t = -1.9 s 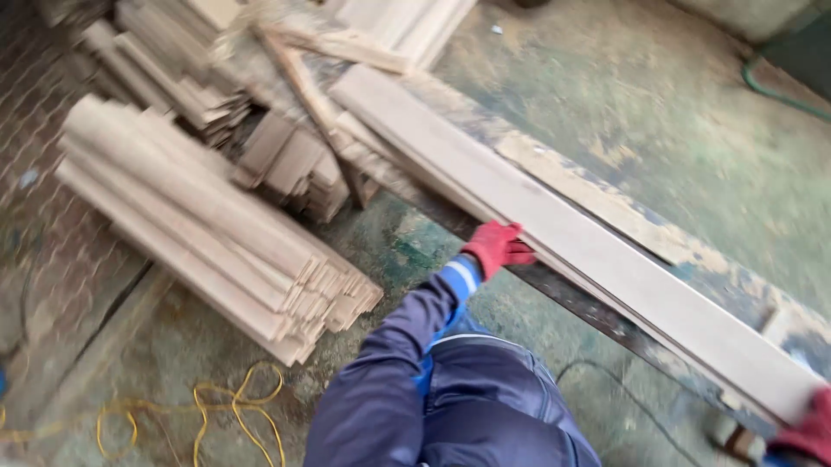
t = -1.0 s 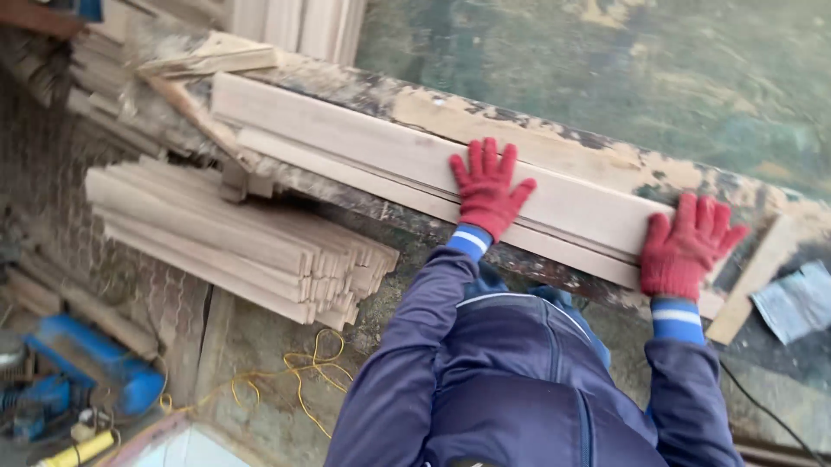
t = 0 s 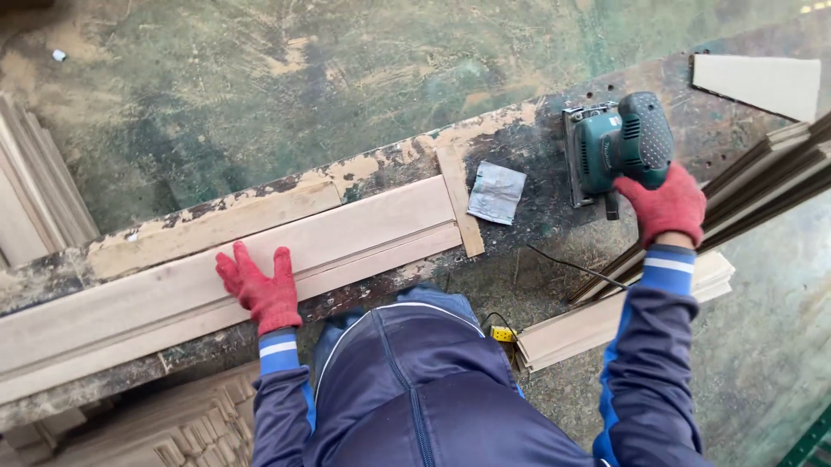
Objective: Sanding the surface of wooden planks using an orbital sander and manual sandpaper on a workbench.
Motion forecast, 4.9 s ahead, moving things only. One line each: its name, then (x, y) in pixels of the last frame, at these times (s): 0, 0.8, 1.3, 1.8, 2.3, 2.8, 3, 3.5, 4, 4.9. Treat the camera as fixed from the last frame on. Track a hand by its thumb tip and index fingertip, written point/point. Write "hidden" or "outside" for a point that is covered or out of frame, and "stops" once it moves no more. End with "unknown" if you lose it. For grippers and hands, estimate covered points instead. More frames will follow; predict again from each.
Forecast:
teal orbital sander: (617, 149) (532, 188) (100, 398) (67, 383) (38, 366) (5, 352) outside outside outside (8, 334)
left hand: (285, 253)/(238, 245) (271, 330)/(269, 315) outside/(173, 385) (74, 398)/(124, 353) (57, 356)/(100, 325) (3, 355)/(52, 323) outside/(21, 334) outside outside (31, 347)/(70, 328)
right hand: (616, 183)/(656, 179) (532, 195)/(537, 200) (181, 420)/(207, 387) (107, 390)/(119, 381) (57, 376)/(77, 360) (73, 365)/(46, 339) (13, 362)/(24, 342) outside outside (48, 353)/(71, 340)

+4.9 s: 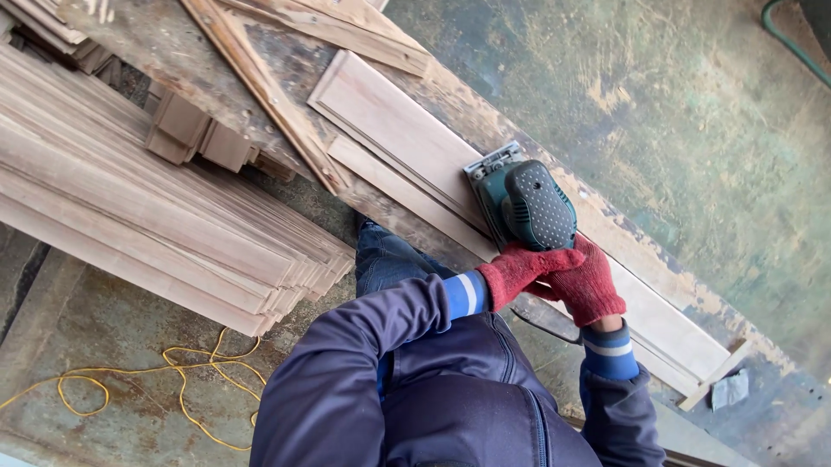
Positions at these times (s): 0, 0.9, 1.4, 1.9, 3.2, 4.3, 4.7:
teal orbital sander: (525, 205) (589, 252) (492, 188) (366, 110) (495, 207) (578, 272) (523, 251)
left hand: (577, 257)/(575, 255) (648, 308)/(638, 313) (553, 232)/(551, 231) (421, 136)/(430, 147) (560, 251)/(549, 250) (631, 320)/(620, 324) (552, 278)/(551, 275)
right hand: (540, 251)/(548, 253) (611, 299)/(614, 305) (513, 227)/(524, 225) (397, 149)/(422, 145) (520, 250)/(527, 237) (597, 320)/(601, 320) (549, 294)/(547, 278)

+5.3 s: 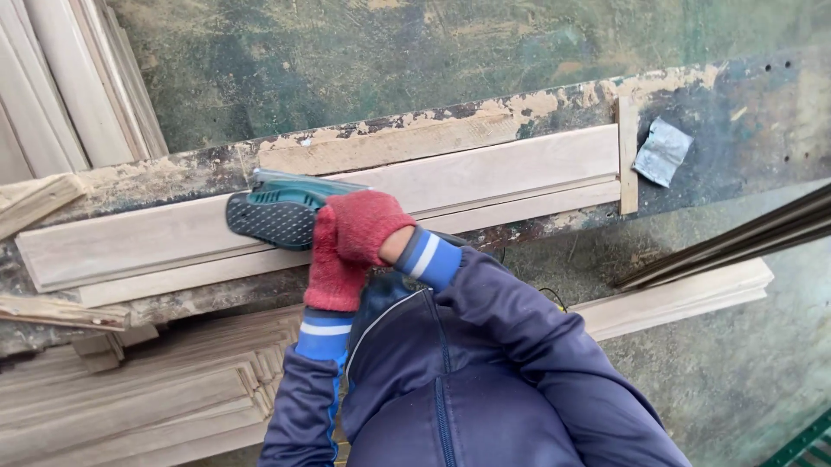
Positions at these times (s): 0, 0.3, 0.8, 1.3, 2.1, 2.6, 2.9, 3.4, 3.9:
teal orbital sander: (292, 211) (372, 195) (474, 169) (517, 156) (482, 178) (529, 156) (487, 180) (375, 202) (224, 204)
left hand: (316, 208)/(351, 198) (406, 200)/(418, 194) (539, 173)/(547, 184) (585, 183)/(584, 186) (542, 155)/(544, 172) (613, 154)/(607, 171) (569, 173)/(569, 185) (438, 184)/(438, 192) (261, 183)/(283, 185)
right hand: (352, 215)/(356, 193) (426, 216)/(420, 192) (519, 184)/(518, 173) (568, 204)/(566, 183) (523, 186)/(508, 177) (581, 171)/(578, 164) (548, 191)/(549, 182) (420, 221)/(428, 205) (278, 230)/(287, 198)

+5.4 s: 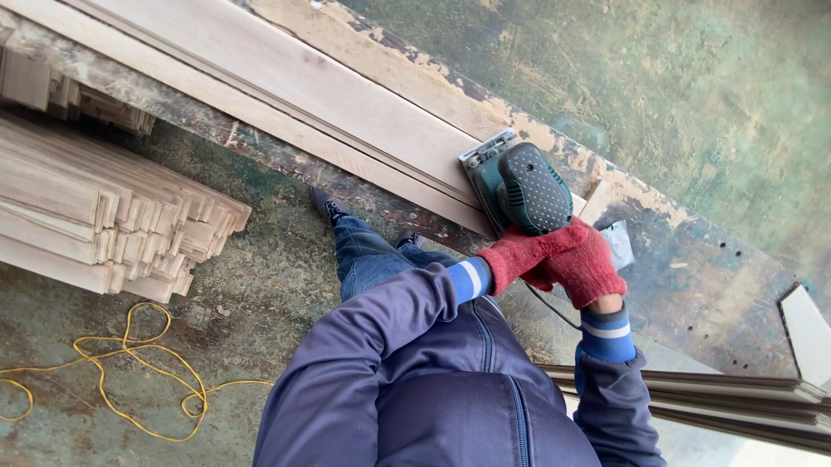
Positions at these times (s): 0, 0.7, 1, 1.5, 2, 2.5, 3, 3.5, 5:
teal orbital sander: (521, 188) (600, 224) (522, 209) (429, 177) (345, 144) (264, 104) (165, 42) outside (402, 105)
left hand: (578, 238)/(567, 244) (654, 297)/(622, 300) (585, 256)/(571, 270) (483, 211)/(481, 230) (375, 171)/(400, 199) (264, 130)/(320, 160) (153, 36)/(217, 77) outside (426, 124)/(424, 155)
right hand: (539, 242)/(552, 232) (596, 288)/(614, 283) (557, 253)/(564, 251) (464, 224)/(476, 218) (385, 196)/(398, 181) (319, 156)/(336, 152) (215, 70)/(234, 74) outside (416, 175)/(436, 168)

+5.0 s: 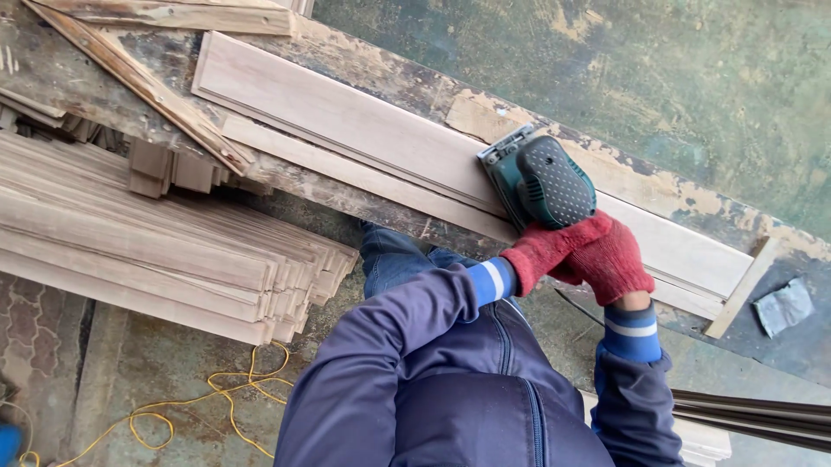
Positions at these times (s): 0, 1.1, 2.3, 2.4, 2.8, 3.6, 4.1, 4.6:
teal orbital sander: (541, 179) (429, 142) (264, 103) (311, 111) (472, 164) (644, 236) (557, 223) (578, 226)
left hand: (608, 218)/(574, 228) (445, 170)/(447, 183) (284, 103)/(319, 112) (330, 116)/(357, 125) (565, 209)/(538, 202) (751, 314)/(715, 324) (676, 266)/(650, 267) (721, 277)/(670, 270)
right hand: (558, 246)/(574, 232) (425, 191)/(442, 179) (332, 146)/(347, 127) (372, 160)/(385, 139) (525, 229)/(533, 203) (695, 317)/(696, 297) (648, 273)/(632, 267) (674, 283)/(665, 284)

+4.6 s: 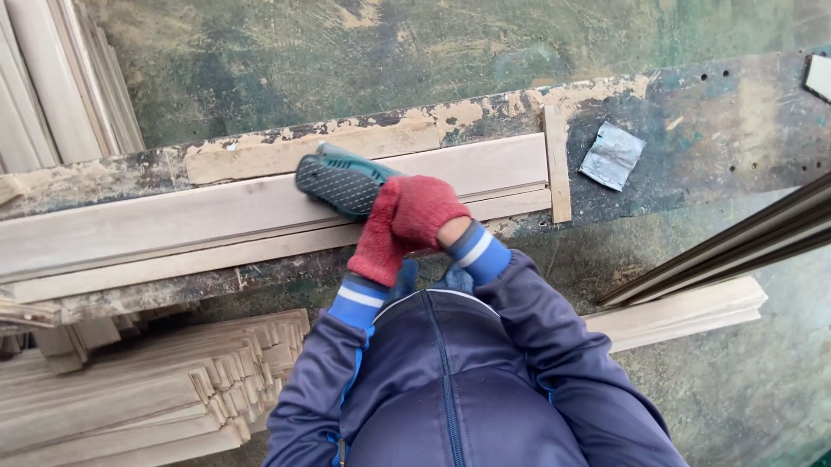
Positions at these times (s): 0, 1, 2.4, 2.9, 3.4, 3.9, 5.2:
teal orbital sander: (348, 182) (551, 132) (692, 168) stops
blue-grey sandpaper piece: (612, 156) hidden (589, 158) (410, 189) (479, 194) (411, 190) (497, 164)
left hand: (384, 171)/(400, 182) (653, 168)/(618, 173) (370, 283)/(380, 273) (179, 303)/(176, 296) (152, 197)/(103, 178) (161, 198)/(112, 176) (164, 195)/(128, 172)
right hand: (394, 194)/(410, 196) (600, 178)/(605, 180) (571, 183)/(579, 157) (374, 221)/(378, 193) (426, 204)/(458, 180) (365, 213)/(383, 177) (445, 169)/(482, 145)

